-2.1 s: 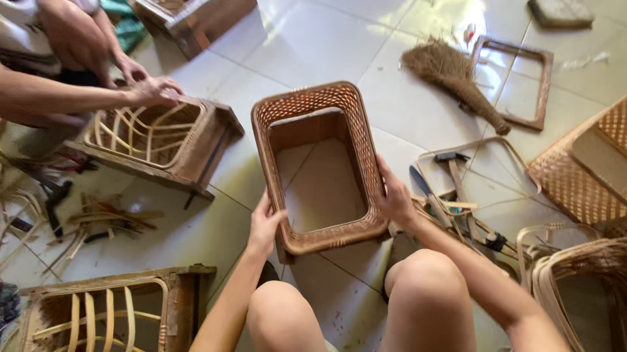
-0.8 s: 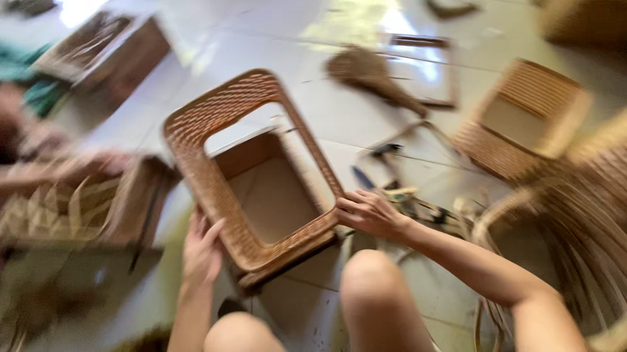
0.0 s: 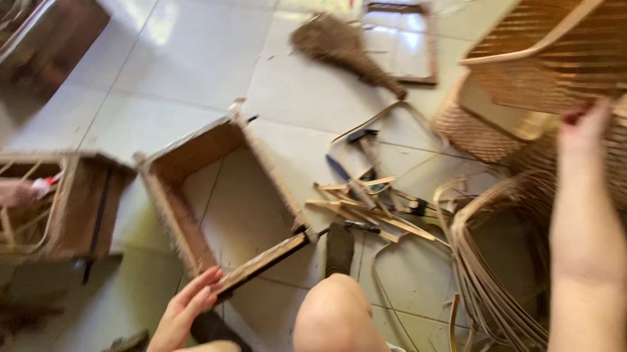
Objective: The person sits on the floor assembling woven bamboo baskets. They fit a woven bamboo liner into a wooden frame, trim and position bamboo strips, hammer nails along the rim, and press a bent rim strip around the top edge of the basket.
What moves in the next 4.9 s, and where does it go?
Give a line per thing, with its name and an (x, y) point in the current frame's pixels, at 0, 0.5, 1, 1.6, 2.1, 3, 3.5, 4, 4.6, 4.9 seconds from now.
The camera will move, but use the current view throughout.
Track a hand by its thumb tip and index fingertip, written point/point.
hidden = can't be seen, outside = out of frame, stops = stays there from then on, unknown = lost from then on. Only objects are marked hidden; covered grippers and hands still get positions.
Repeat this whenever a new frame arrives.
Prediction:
woven bamboo basket liner: (554, 57) (533, 87) hidden hidden hidden hidden hidden hidden hidden hidden
empty wooden box frame: (227, 200) (224, 202) (222, 190) (225, 185) (220, 187) (225, 213) (231, 219) (235, 225) (251, 242) (250, 245)
left hand: (203, 293)/(213, 274) (198, 292)/(209, 276) (189, 279)/(175, 262) (230, 277)/(201, 259) (219, 277)/(200, 267) (234, 336)/(207, 298) (239, 331)/(229, 305) (239, 351)/(236, 326) (222, 192)/(213, 166) (237, 182)/(234, 170)
right hand: (604, 85)/(592, 88) (575, 107)/(572, 106) (430, 120)/(431, 105) (271, 249)/(257, 239) (290, 249)/(267, 212) (320, 267)/(315, 238) (322, 274)/(321, 255) (333, 281)/(330, 265) (265, 189)/(270, 157) (272, 191)/(268, 157)

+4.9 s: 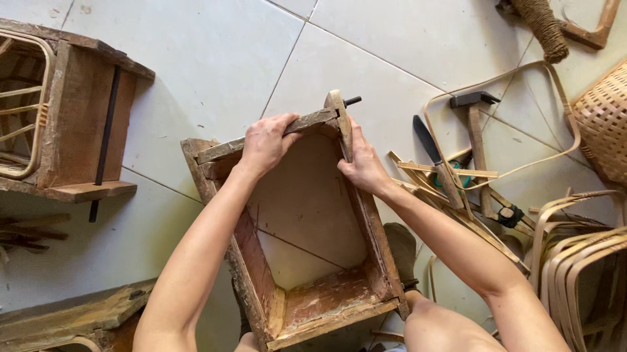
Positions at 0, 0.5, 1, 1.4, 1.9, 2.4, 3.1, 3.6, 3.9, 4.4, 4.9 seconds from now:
empty wooden box frame: (302, 223) (302, 221) (301, 224) (297, 225) (292, 229) (293, 226) (293, 225) (296, 232) (293, 233) stops
left hand: (298, 135)/(296, 117) (183, 110)/(161, 92) (193, 136)/(211, 139) (208, 144)/(216, 152) (202, 149)/(200, 151) (338, 209)/(333, 184) (327, 209)/(328, 201) (215, 135)/(179, 120) (201, 152)/(204, 159) stops
right hand: (345, 161)/(350, 111) (340, 156)/(350, 113) (343, 155)/(353, 117) (366, 98)/(356, 97) (365, 106)/(350, 102) (363, 109)/(351, 103) (365, 118)/(351, 115) (360, 99)/(344, 99) (362, 106)/(354, 104) (358, 110)/(349, 102) (360, 107)/(340, 106)

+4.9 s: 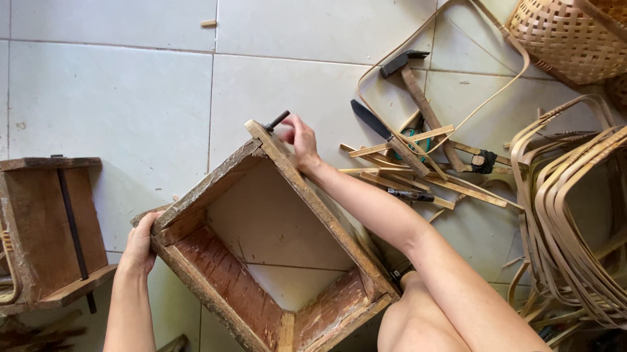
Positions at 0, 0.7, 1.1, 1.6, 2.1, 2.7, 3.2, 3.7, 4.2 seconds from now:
empty wooden box frame: (274, 248) (277, 242) (278, 237) (277, 236) (278, 237) (234, 186) (231, 183) (211, 190) (208, 197)
left hand: (159, 209)/(171, 209) (152, 193)/(175, 197) (156, 191)/(175, 195) (156, 189)/(175, 191) (213, 257)/(197, 240) (214, 257)/(186, 235) (248, 314)/(248, 304) (246, 331)/(234, 312) (241, 342)/(230, 318)
right hand: (288, 103)/(273, 109) (263, 114)/(257, 104) (256, 107)/(263, 101) (252, 118)/(254, 106) (308, 148)/(291, 133) (320, 186)/(314, 145) (373, 225)/(361, 216) (388, 212)/(369, 212) (381, 224)/(368, 220)

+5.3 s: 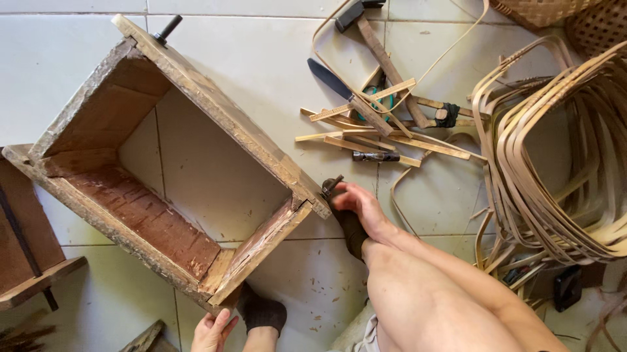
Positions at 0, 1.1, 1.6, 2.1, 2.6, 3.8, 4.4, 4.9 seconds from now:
empty wooden box frame: (171, 171) (169, 173) (169, 174) (170, 174) (172, 169) (171, 169) (177, 164) (187, 144)
small dark metal socket wrench: (376, 156) (376, 156) (376, 156) (376, 156) (376, 156) (330, 188) (331, 186) (348, 181)
left hand: (226, 305)/(227, 294) (223, 305)/(223, 294) (224, 307)/(223, 293) (224, 307)/(225, 292) (224, 309)/(225, 296) (224, 310)/(225, 297) (231, 306)/(232, 295) (237, 282)/(238, 266)
right hand: (347, 186)/(335, 183) (344, 187)/(332, 186) (345, 187)/(333, 185) (347, 189)/(335, 186) (319, 191)/(321, 187) (341, 186)/(329, 181) (339, 199)/(337, 190) (322, 192)/(315, 189)

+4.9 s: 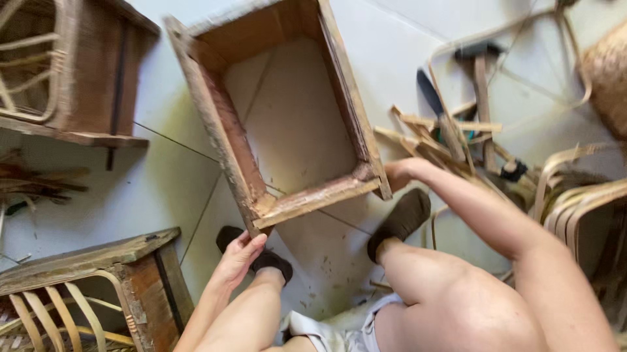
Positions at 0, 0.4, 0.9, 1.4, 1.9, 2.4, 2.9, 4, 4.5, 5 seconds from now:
empty wooden box frame: (279, 103) (289, 103) (307, 139) (307, 136) (308, 138) (306, 145) (298, 150) (302, 158) (303, 156) (305, 151)
small dark metal socket wrench: (396, 198) (411, 200) (430, 203) (432, 199) (432, 198) (432, 203) (401, 209) (382, 26) hidden hidden
left hand: (262, 237)/(265, 225) (275, 226)/(276, 225) (287, 262)/(290, 248) (286, 259)/(285, 252) (287, 260)/(282, 256) (285, 265)/(282, 261) (275, 272)/(275, 259) (187, 47)/(207, 63) (195, 46)/(198, 60) (206, 47)/(215, 70)
right hand: (372, 196)/(366, 191) (387, 187)/(373, 178) (398, 215)/(388, 201) (394, 211)/(385, 198) (396, 213)/(391, 198) (396, 215)/(393, 207) (397, 231)/(398, 218) (334, 52)/(339, 49) (329, 36)/(331, 32) (331, 42)/(340, 44)

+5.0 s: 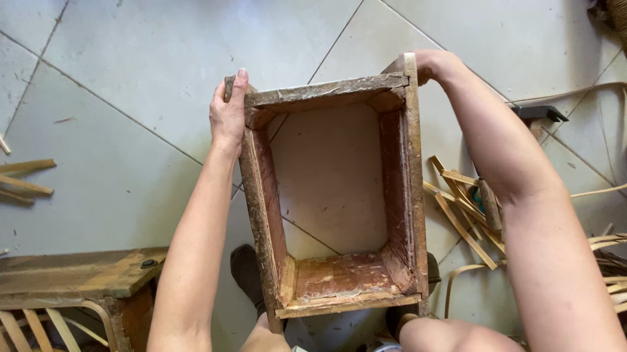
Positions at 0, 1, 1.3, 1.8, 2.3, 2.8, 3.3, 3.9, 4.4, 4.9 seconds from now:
empty wooden box frame: (333, 196) (333, 195) (330, 197) (323, 201) (311, 196) (321, 193) (342, 189) (344, 186) (343, 185) (335, 188)
small dark metal socket wrench: hidden (444, 69) (450, 72) (446, 76) (447, 174) (451, 166) (451, 166) hidden hidden hidden
hammer with wooden handle: (535, 127) (535, 127) (535, 127) (535, 127) (535, 127) (537, 140) (591, 80) (257, 65) (261, 80) (427, 131)
left hand: (244, 68)/(247, 87) (241, 75)/(243, 87) (239, 75)/(243, 85) (235, 79)/(240, 90) (240, 172)/(218, 166) (247, 166)/(237, 162) (260, 155)/(248, 145) (263, 152)/(247, 143) (263, 153)/(248, 144) (289, 97)/(294, 78)
right hand: (380, 76)/(389, 80) (386, 65)/(384, 55) (385, 85)/(386, 80) (395, 75)/(399, 70) (446, 159)/(454, 145) (530, 154)/(550, 147) (555, 91)/(565, 85) (280, 85)/(279, 69) (291, 100)/(279, 78) (424, 161)/(429, 148)

